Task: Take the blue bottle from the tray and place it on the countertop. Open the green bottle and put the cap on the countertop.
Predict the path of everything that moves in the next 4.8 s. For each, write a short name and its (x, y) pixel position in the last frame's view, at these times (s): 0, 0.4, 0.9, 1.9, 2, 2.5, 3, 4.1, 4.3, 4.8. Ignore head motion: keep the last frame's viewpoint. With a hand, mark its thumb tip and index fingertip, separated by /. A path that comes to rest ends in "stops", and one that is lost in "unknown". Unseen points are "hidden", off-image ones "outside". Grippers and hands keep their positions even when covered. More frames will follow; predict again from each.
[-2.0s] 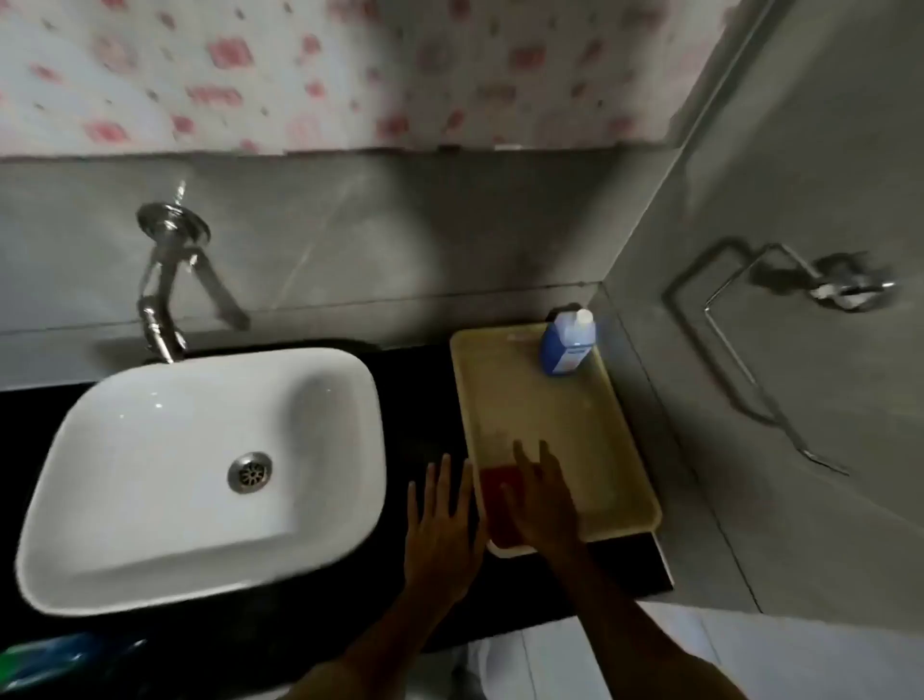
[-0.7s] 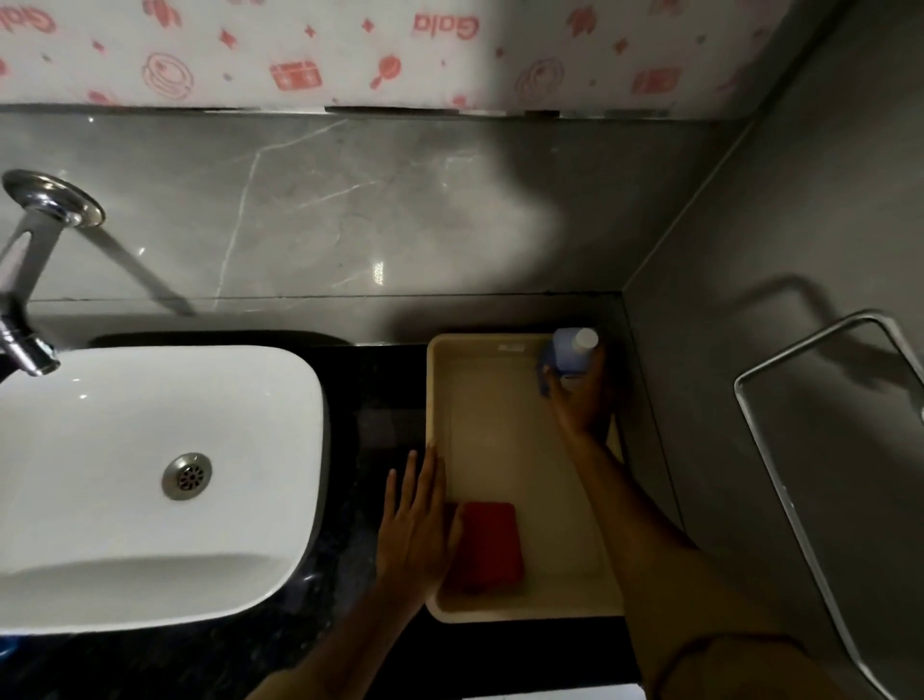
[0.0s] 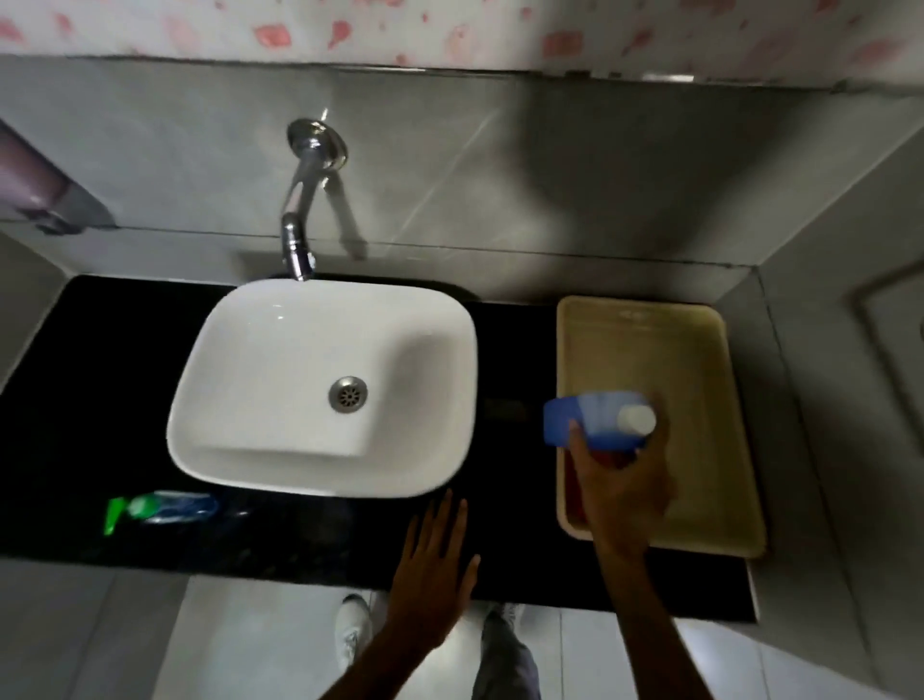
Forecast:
blue liquid bottle: (595, 421) (417, 558) (399, 535) stops
white bottle cap: (637, 420) (427, 556) (399, 537) stops
clear Dettol bottle with green label: (182, 507) (182, 507) (182, 507) (254, 538) (252, 538) (245, 538) (240, 544) (243, 537) stops
green pump cap with tube: (127, 509) (127, 509) (127, 509) (225, 538) (212, 543) (205, 536) (199, 542) (139, 491) (195, 496) (223, 497)
left hand: (473, 558)/(457, 505) (316, 604)/(315, 558) (281, 617)/(283, 569) (209, 552)/(220, 518) (220, 549)/(214, 526) (218, 549)/(204, 528) (226, 552)/(201, 527) (154, 499)/(144, 499) (208, 505)/(196, 510) (156, 539)/(155, 522)
right hand: (575, 425)/(648, 401) (386, 572)/(452, 529) (353, 587)/(442, 561) (224, 555)/(237, 525) (223, 555)/(236, 522) (225, 554)/(237, 522) (230, 555)/(235, 520) (227, 570)/(263, 507) (243, 611)/(270, 565) (359, 595)/(386, 561)

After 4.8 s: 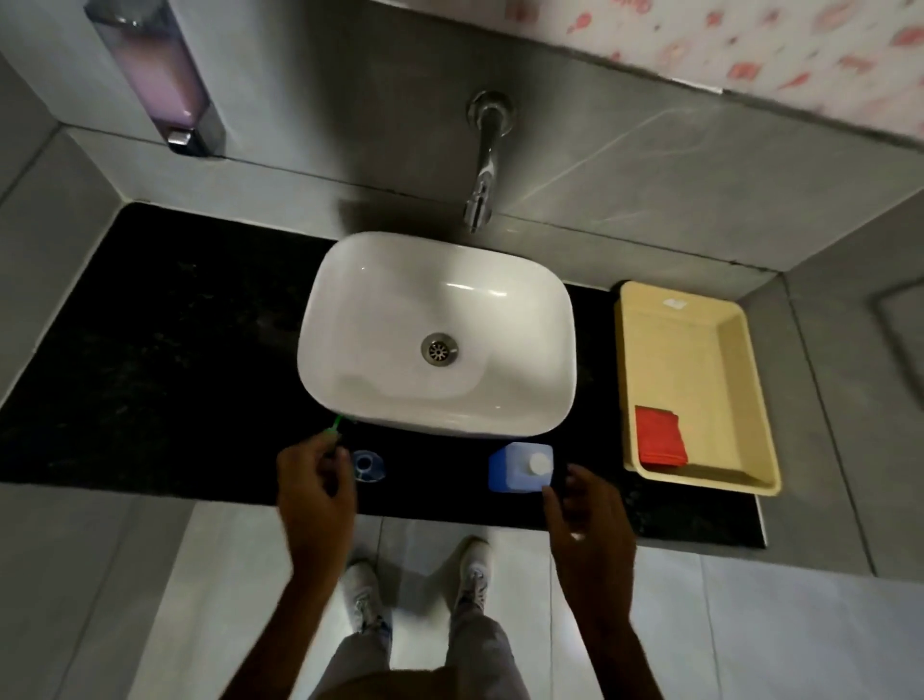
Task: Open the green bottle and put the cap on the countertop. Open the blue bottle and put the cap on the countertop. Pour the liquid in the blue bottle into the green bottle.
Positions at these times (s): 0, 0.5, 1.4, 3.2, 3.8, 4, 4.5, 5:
blue liquid bottle: (520, 468) (521, 466) (517, 468) (524, 471) (523, 470) (523, 470) (522, 471) (534, 485)
white bottle cap: (539, 463) (538, 462) (538, 465) (577, 439) (555, 485) (553, 485) (553, 485) hidden
clear Dettol bottle with green label: (367, 466) (367, 466) (367, 466) (367, 466) (367, 466) (367, 466) (363, 468) (368, 429)
left hand: (339, 453)/(332, 440) (537, 489)/(522, 440) (520, 493)/(518, 445) (522, 494)/(522, 443) (519, 495)/(497, 440) (474, 516)/(462, 484) (363, 499)/(345, 445) (377, 458)/(358, 422)
right hand: (542, 499)/(563, 473) (533, 462)/(540, 464) (523, 479)/(534, 448) (572, 452)/(575, 428) (551, 498)/(560, 482) (525, 502)/(551, 448) (514, 496)/(532, 450) (518, 519)/(545, 477)

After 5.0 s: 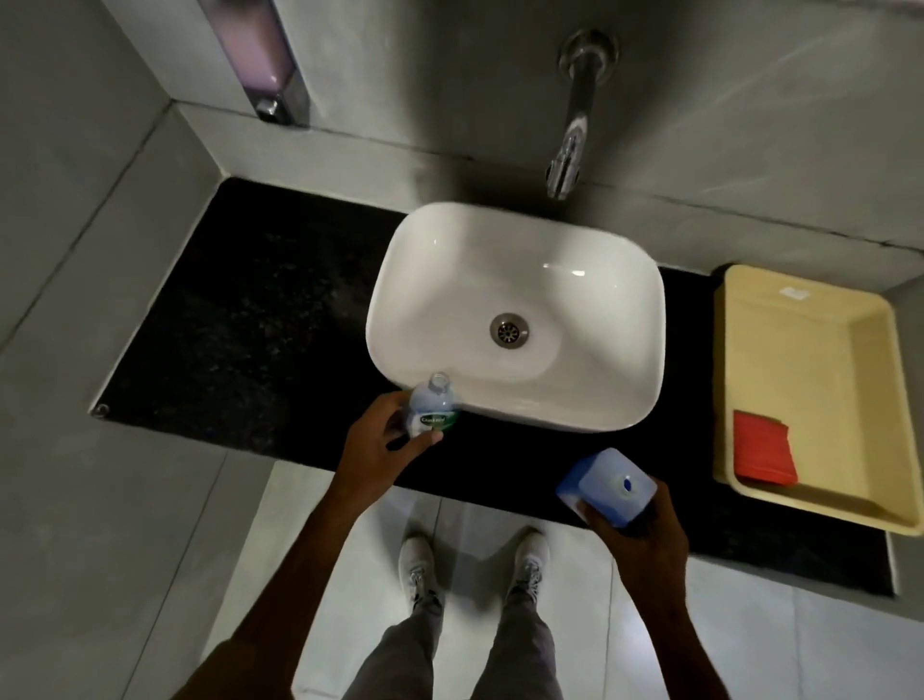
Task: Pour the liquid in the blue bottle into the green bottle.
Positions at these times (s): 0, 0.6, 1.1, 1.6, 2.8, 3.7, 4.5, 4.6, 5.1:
clear Dettol bottle with green label: (430, 407) (795, 29) hidden hidden hidden hidden hidden hidden hidden
left hand: (438, 438)/(421, 399) (733, 230)/(711, 45) unknown

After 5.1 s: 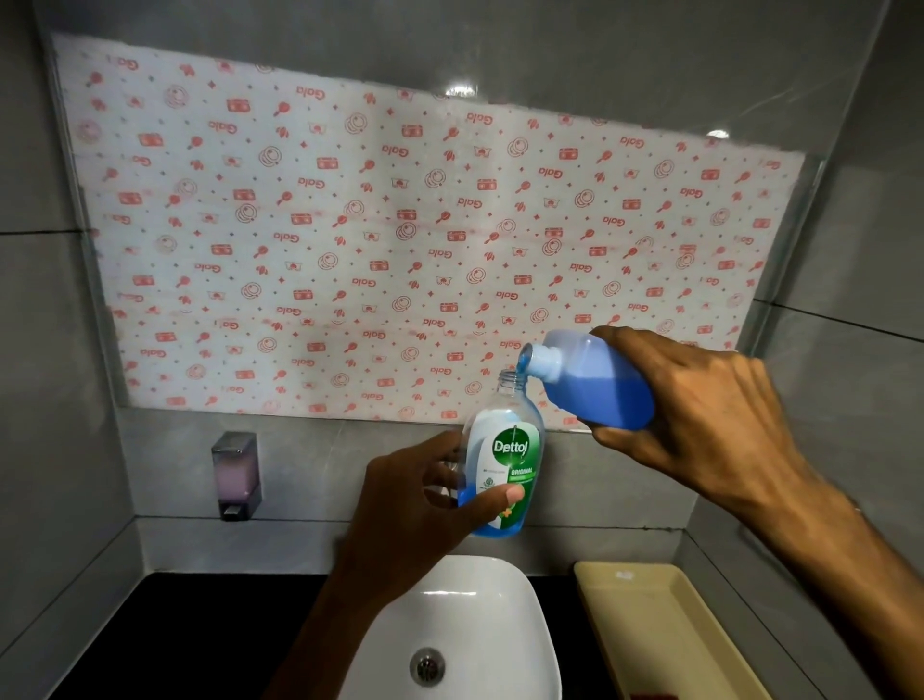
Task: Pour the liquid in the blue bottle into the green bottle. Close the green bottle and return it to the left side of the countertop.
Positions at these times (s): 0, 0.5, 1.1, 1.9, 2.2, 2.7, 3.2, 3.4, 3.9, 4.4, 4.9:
blue liquid bottle: (593, 380) (593, 378) (593, 376) (597, 379) (595, 378) (589, 391) (552, 560) (545, 680) outside stops
clear Dettol bottle with green label: (502, 458) (502, 456) (500, 456) (504, 457) (502, 457) (497, 463) (452, 589) outside outside outside outside
left hand: (513, 497)/(491, 443) (514, 495)/(493, 441) (515, 495)/(491, 442) (518, 496)/(494, 446) (516, 497)/(492, 446) (512, 504)/(488, 459) (469, 628)/(449, 577) outside/(410, 697) outside outside outside
right hand: (603, 434)/(619, 339) (606, 436)/(620, 337) (605, 434)/(620, 333) (609, 431)/(626, 334) (609, 429)/(622, 334) (593, 437)/(609, 348) (538, 586)/(564, 530) outside/(551, 654) outside outside outside

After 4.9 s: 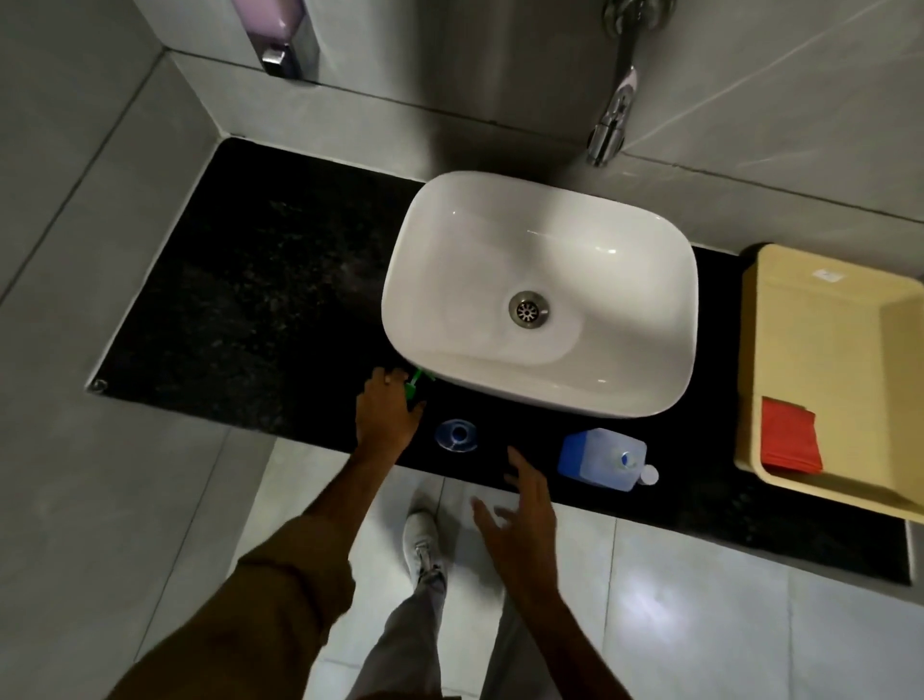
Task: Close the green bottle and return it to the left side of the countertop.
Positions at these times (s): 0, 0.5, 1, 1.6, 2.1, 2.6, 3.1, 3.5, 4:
green pump cap with tube: (410, 388) (331, 384) (407, 399) (454, 439) (452, 438) (456, 436) (460, 438) (452, 439) (458, 432)
left hand: (420, 402)/(404, 380) (349, 406)/(335, 385) (418, 418)/(405, 387) (443, 450)/(457, 423) (456, 447)/(461, 423) (459, 444)/(447, 423) (456, 446)/(453, 424) (447, 451)/(464, 420) (470, 453)/(455, 412)
right hand: (473, 505)/(505, 452) (450, 459)/(464, 419) (446, 458)/(457, 423) (447, 455)/(462, 425) stops

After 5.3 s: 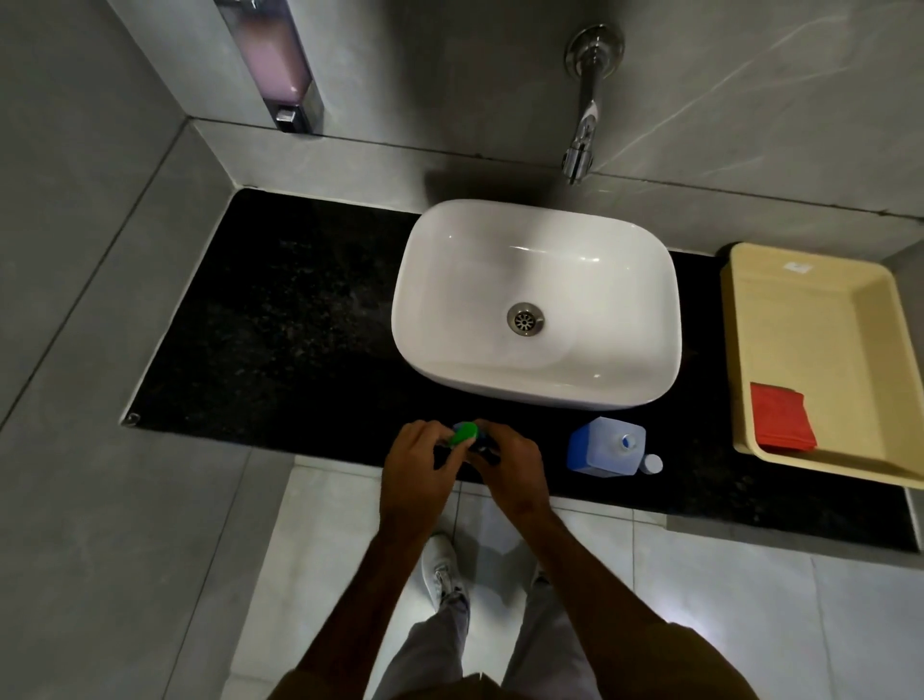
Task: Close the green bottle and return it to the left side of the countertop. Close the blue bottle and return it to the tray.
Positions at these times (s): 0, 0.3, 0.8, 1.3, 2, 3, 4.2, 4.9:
white bottle cap: (653, 463) (653, 463) (653, 463) (653, 463) (653, 463) (657, 450) (637, 440) (630, 441)
clear Dettol bottle with green label: (472, 446) (470, 443) (424, 417) (371, 392) stops
green pump cap with tube: (463, 433) (467, 434) (422, 404) (356, 381) stops
left hand: (469, 444)/(454, 446) (471, 442)/(455, 460) (415, 471)/(390, 414) (364, 446)/(342, 390) (432, 489)/(429, 457) (620, 475)/(610, 430) (616, 471)/(617, 418) (628, 474)/(607, 418)
right hand: (462, 451)/(469, 425) (463, 450)/(467, 427) (414, 427)/(430, 399) (369, 400)/(371, 373) (550, 543)/(542, 546) (655, 464)/(651, 436) (629, 431)/(654, 450) (617, 460)/(619, 435)

